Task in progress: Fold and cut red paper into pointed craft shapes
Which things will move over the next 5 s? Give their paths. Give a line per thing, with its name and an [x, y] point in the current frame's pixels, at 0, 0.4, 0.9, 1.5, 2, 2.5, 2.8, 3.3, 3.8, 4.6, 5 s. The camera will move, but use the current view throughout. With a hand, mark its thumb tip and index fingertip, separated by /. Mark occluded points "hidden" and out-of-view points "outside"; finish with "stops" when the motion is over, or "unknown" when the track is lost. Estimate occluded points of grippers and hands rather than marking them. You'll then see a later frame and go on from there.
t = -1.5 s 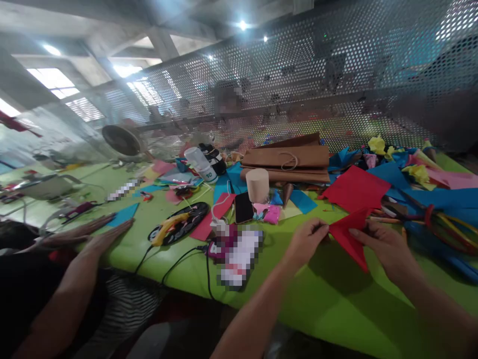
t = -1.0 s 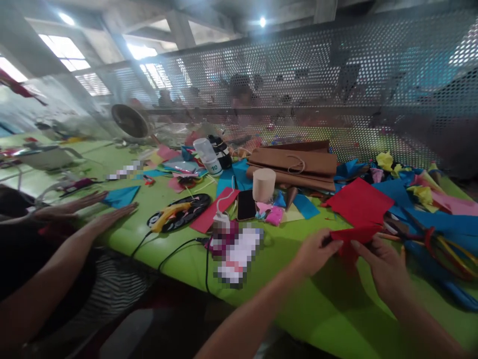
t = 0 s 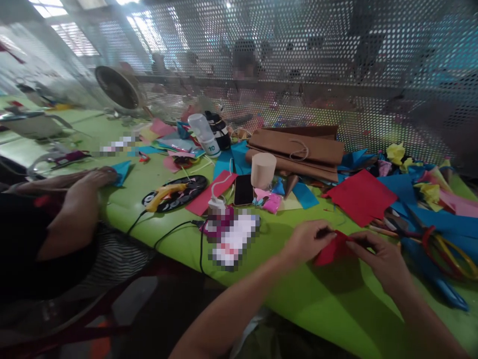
folded red paper triangle: [334, 248] [344, 247] [344, 234] [337, 245] [337, 243] [336, 234] [338, 236] [338, 240] [338, 237] [342, 239] [339, 243]
left hand: [337, 235]/[335, 240] [337, 245]/[338, 249] [343, 235]/[336, 230] [334, 235]/[335, 233] [332, 223]/[340, 250] [339, 231]/[331, 240] [342, 236]/[333, 243] [338, 244]/[332, 247] [341, 244]/[335, 244] [336, 234]/[330, 242] [338, 238]/[328, 246]
right hand: [348, 243]/[347, 242] [348, 243]/[347, 237] [359, 235]/[362, 236] [356, 242]/[355, 237] [357, 243]/[356, 240] [365, 235]/[359, 229] [356, 236]/[353, 244] [348, 243]/[345, 242] [347, 244]/[345, 242] [342, 248]/[339, 242] [343, 248]/[342, 245]

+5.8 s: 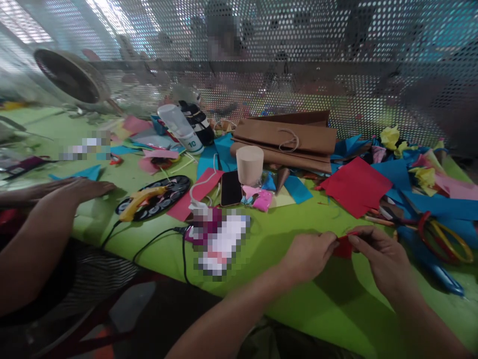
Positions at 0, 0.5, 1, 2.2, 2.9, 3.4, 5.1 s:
folded red paper triangle: [343, 247] [348, 249] [343, 242] [334, 233] [332, 242] [335, 244] [323, 235]
left hand: [336, 244]/[330, 247] [339, 244]/[334, 254] [333, 244]/[330, 245] [330, 227]/[330, 237] [330, 231]/[332, 235] [334, 237]/[340, 228] [322, 222]/[321, 224]
right hand: [350, 236]/[351, 235] [357, 236]/[356, 231] [351, 232]/[351, 235] [333, 243]/[334, 246] [341, 243]/[337, 239] [348, 238]/[342, 236] unknown

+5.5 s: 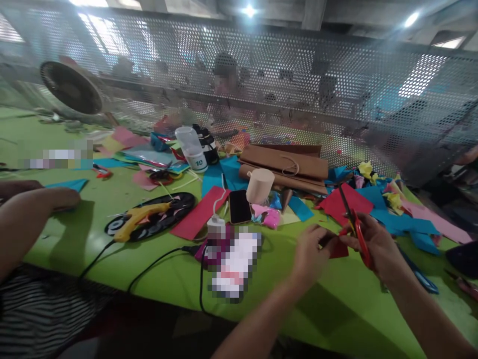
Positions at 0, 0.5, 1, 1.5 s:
folded red paper triangle: [337, 246] [333, 244] [327, 238] [325, 237]
red and yellow handled scissors: [356, 225] [358, 225] [358, 255] [358, 273]
left hand: [334, 241]/[337, 242] [330, 234]/[329, 236] [326, 226]/[322, 229] [325, 223]/[320, 228]
right hand: [341, 236]/[346, 216] [346, 239]/[349, 216] [359, 265]/[349, 243] [357, 265]/[338, 257]

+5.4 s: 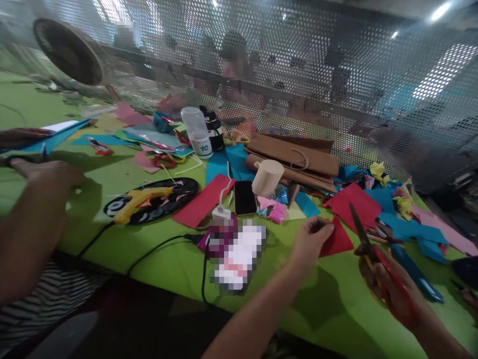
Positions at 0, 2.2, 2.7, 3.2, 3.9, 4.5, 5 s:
red and yellow handled scissors: [376, 259] hidden [369, 269] [368, 267] [368, 266] [378, 262] [412, 237]

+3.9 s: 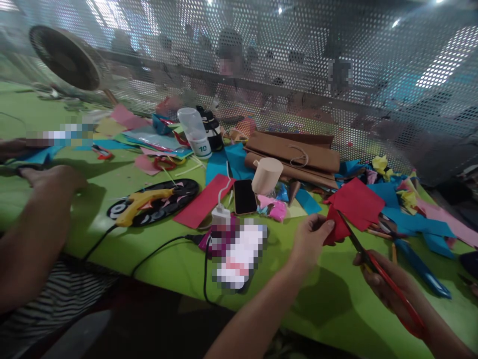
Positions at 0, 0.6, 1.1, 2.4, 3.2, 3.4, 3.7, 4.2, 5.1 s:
folded red paper triangle: [335, 226] [340, 228] [356, 234] [382, 242] [371, 245] [372, 239] [370, 239] [367, 245] [323, 225]
red and yellow handled scissors: [371, 262] [382, 258] [420, 232] [414, 237] stops
left hand: [340, 219]/[332, 224] [340, 220]/[332, 225] [342, 227]/[336, 232] [360, 226]/[348, 231] [359, 232]/[346, 236] [367, 240]/[352, 241] [359, 233]/[348, 242] [354, 232]/[347, 237] [300, 206]/[298, 194]
right hand: [364, 269]/[359, 264] [368, 260]/[362, 255] [420, 234]/[417, 224] [373, 244]/[371, 251] [362, 250]/[361, 260] [364, 245]/[361, 255] [362, 245]/[360, 255] [360, 248]/[354, 252] [358, 227]/[359, 222]

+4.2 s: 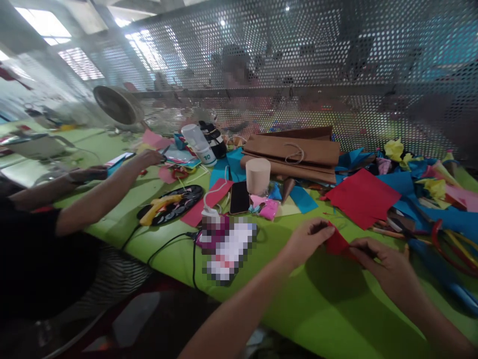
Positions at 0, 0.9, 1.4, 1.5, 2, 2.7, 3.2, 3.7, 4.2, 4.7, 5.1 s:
folded red paper triangle: [338, 243] [295, 222] [298, 227] stops
square red paper sheet: [364, 197] [364, 197] [364, 196] [365, 197] [365, 221] [331, 294] [325, 296] [325, 295] [328, 300] [327, 301] [330, 340]
left hand: [337, 229]/[333, 235] [288, 204]/[287, 192] [300, 209]/[303, 202] [301, 210]/[304, 202] [330, 235]/[332, 203] [309, 309]/[334, 292] [308, 325]/[332, 309] [310, 325]/[331, 308] [304, 322]/[330, 314] [300, 335]/[329, 311] [303, 355]/[312, 357]
right hand: [350, 248]/[348, 252] [359, 224]/[363, 219] [368, 223]/[365, 219] [371, 222]/[367, 220] [405, 247]/[404, 242] [391, 335]/[368, 305] outside/[368, 330] outside/[372, 338] outside/[377, 342] outside/[352, 336] [365, 344]/[335, 306]

